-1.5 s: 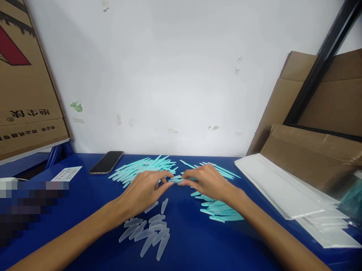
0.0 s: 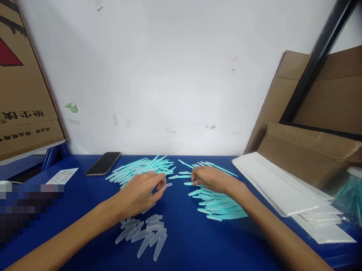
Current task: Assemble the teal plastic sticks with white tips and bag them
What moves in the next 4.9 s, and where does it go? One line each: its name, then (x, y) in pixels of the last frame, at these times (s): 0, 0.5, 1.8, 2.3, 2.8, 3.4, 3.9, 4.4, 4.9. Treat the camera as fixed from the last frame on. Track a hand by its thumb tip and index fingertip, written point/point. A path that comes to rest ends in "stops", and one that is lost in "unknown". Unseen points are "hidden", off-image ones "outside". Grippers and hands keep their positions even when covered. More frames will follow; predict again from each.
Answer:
teal plastic stick: (195, 184) (187, 174) (178, 177) (175, 182) (191, 169) (206, 167) hidden hidden hidden
teal plastic stick: hidden hidden hidden hidden hidden (214, 188) (214, 187) (211, 186) (207, 170)
translucent white cap: (167, 185) (166, 180) (167, 178) (168, 182) (180, 167) hidden hidden hidden hidden
translucent white cap: hidden hidden hidden hidden hidden hidden hidden (156, 194) (160, 177)
left hand: (164, 187)/(164, 190) (164, 181)/(164, 184) (165, 180)/(165, 180) (168, 181)/(170, 185) (160, 185)/(162, 185) (158, 197)/(155, 199) (156, 195)/(154, 197) (159, 194)/(156, 193) (160, 179)/(165, 176)
right hand: (195, 183)/(195, 184) (191, 173)/(184, 172) (182, 178)/(176, 177) (177, 186)/(168, 176) (188, 169)/(186, 168) (201, 169)/(200, 168) (211, 189)/(209, 186) (207, 188)/(209, 186) (203, 168)/(203, 170)

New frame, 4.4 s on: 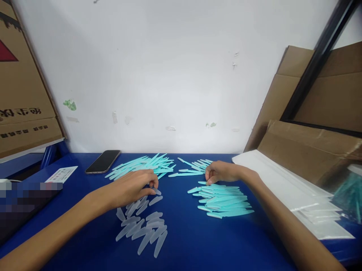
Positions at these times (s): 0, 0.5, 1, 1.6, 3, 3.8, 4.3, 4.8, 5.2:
teal plastic stick: (211, 184) (207, 167) (180, 170) (177, 174) (205, 165) hidden hidden hidden hidden
teal plastic stick: (203, 190) (203, 190) (203, 190) (203, 190) (203, 190) (197, 189) (187, 164) (181, 176) (179, 181)
translucent white cap: (156, 192) (160, 174) (163, 170) (167, 174) hidden hidden hidden hidden hidden
translucent white cap: (156, 200) (156, 200) (156, 200) (156, 200) (159, 200) (163, 192) (163, 178) (167, 177) (168, 182)
left hand: (158, 191)/(156, 191) (159, 177)/(165, 173) (163, 167)/(161, 170) (165, 168)/(162, 171) (161, 201)/(157, 199) (164, 189)/(161, 194) (164, 179)/(166, 179) (166, 179)/(168, 178) (168, 183)/(171, 187)
right hand: (207, 185)/(209, 184) (203, 166)/(203, 168) (183, 171)/(179, 169) (175, 179)/(172, 175) (202, 166)/(201, 164) (189, 188)/(192, 188) (189, 164)/(181, 165) (178, 180)/(174, 175) (174, 188)/(168, 178)

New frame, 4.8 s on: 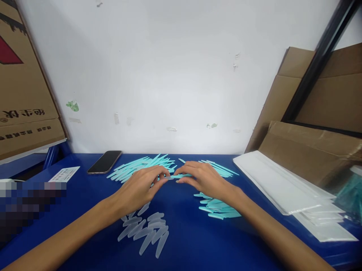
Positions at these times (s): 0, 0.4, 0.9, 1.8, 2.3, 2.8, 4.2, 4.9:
teal plastic stick: (182, 176) (181, 182) (182, 180) (211, 165) hidden hidden hidden hidden
teal plastic stick: hidden hidden hidden (218, 188) (218, 187) (214, 186) (182, 175) (178, 178)
translucent white cap: (156, 217) (156, 217) (156, 217) (156, 216) (159, 206) (160, 197) (169, 174) (171, 178)
left hand: (168, 179)/(170, 179) (170, 183)/(173, 187) (171, 180)/(174, 184) (163, 219)/(162, 215) (164, 206)/(161, 207) (163, 196)/(161, 196) (166, 174)/(168, 175) (170, 176)/(171, 173)
right hand: (180, 181)/(175, 175) (175, 189)/(170, 179) (173, 190)/(175, 180) (204, 166)/(204, 163) (215, 188)/(212, 184) (215, 192)/(213, 189) (182, 177)/(178, 175) (177, 182)/(172, 180)

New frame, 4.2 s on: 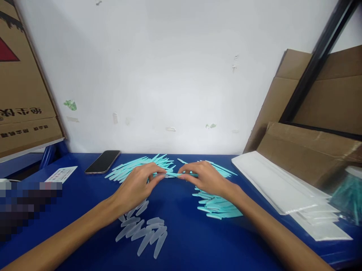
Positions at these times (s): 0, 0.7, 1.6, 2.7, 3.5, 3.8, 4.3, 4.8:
teal plastic stick: (181, 175) (177, 178) (201, 169) hidden hidden hidden hidden hidden
teal plastic stick: hidden hidden (210, 188) (198, 160) (180, 176) (179, 176) (176, 181) (196, 171)
translucent white cap: (155, 221) (155, 221) (156, 221) (164, 183) (165, 177) (169, 176) (170, 181) hidden
left hand: (165, 175)/(167, 175) (169, 176)/(170, 174) (164, 220)/(162, 218) (167, 182)/(166, 184) (165, 177)/(166, 177) (166, 175)/(167, 175) (171, 181)/(172, 181) (168, 201)/(166, 201)
right hand: (181, 177)/(177, 175) (175, 182)/(171, 180) (195, 170)/(195, 170) (198, 160)/(198, 163) (181, 179)/(182, 181) (183, 177)/(182, 179) (177, 182)/(176, 186) (191, 173)/(191, 175)

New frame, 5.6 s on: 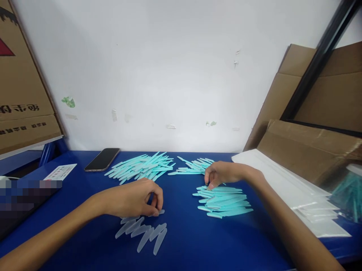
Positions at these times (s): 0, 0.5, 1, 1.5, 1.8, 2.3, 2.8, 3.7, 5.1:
teal plastic stick: (212, 188) (208, 176) (182, 178) (178, 180) (176, 181) (192, 164) (204, 163) hidden hidden
teal plastic stick: hidden (211, 185) (211, 185) (211, 185) (211, 185) (211, 185) (211, 185) (209, 179) (177, 178)
translucent white cap: (159, 212) (160, 203) (165, 179) (169, 181) (170, 181) (184, 162) hidden hidden hidden
translucent white cap: (160, 241) (160, 241) (160, 241) (160, 241) (160, 241) (160, 241) (161, 235) (168, 209) (169, 179)
left hand: (162, 213)/(160, 215) (164, 201)/(161, 202) (165, 179)/(166, 179) (167, 180)/(169, 181) (171, 182)/(174, 180) (171, 182)/(174, 175) (173, 234)/(170, 224) (171, 209)/(169, 208) (170, 180)/(172, 182)
right hand: (210, 190)/(208, 186) (202, 174)/(204, 176) (184, 179)/(176, 178) (179, 181)/(173, 179) (182, 183)/(179, 188) (197, 167)/(196, 169) (201, 164)/(202, 165) (198, 172)/(199, 174) (177, 180)/(180, 181)

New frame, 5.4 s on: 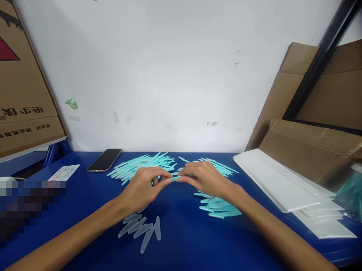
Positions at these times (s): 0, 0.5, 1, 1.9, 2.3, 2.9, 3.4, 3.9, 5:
teal plastic stick: (178, 179) (201, 165) (198, 166) hidden hidden hidden hidden hidden hidden
teal plastic stick: hidden hidden (215, 190) (215, 191) (216, 190) (211, 179) (189, 175) (184, 173) (181, 169)
translucent white cap: (158, 228) (158, 228) (165, 216) (168, 190) (168, 191) (165, 181) (164, 175) (164, 176) (166, 170)
left hand: (172, 178)/(173, 180) (168, 223)/(169, 213) (170, 219)/(169, 216) (174, 190)/(172, 193) (173, 191)/(171, 193) (170, 176)/(167, 179) (169, 170)/(162, 175) (167, 167)/(160, 173) (164, 164)/(165, 176)
right hand: (179, 180)/(179, 179) (192, 166)/(194, 165) (194, 167)/(193, 166) (214, 194)/(211, 190) (215, 196)/(214, 192) (204, 178)/(207, 178) (187, 177)/(184, 177) (185, 176)/(178, 174) (183, 174)/(174, 172)

